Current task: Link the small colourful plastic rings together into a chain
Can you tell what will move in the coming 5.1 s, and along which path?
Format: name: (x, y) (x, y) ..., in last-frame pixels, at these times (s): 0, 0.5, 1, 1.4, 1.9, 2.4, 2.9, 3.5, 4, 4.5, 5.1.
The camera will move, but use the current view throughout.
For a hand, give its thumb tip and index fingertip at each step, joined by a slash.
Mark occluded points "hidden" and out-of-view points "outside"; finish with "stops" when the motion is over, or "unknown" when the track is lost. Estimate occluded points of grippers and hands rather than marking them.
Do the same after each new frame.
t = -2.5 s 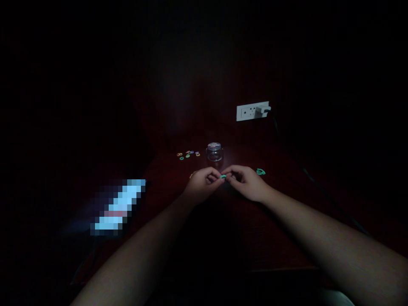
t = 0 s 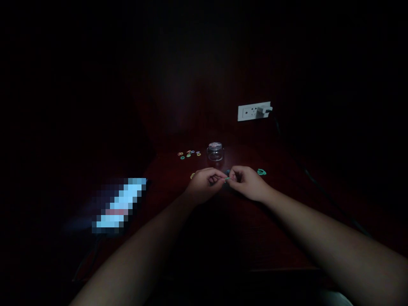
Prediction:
left hand: (225, 181)/(227, 179) (225, 179)/(228, 178) (227, 181)/(230, 178) (228, 183)/(231, 177) (231, 188)/(233, 178) (227, 182)/(232, 176) stops

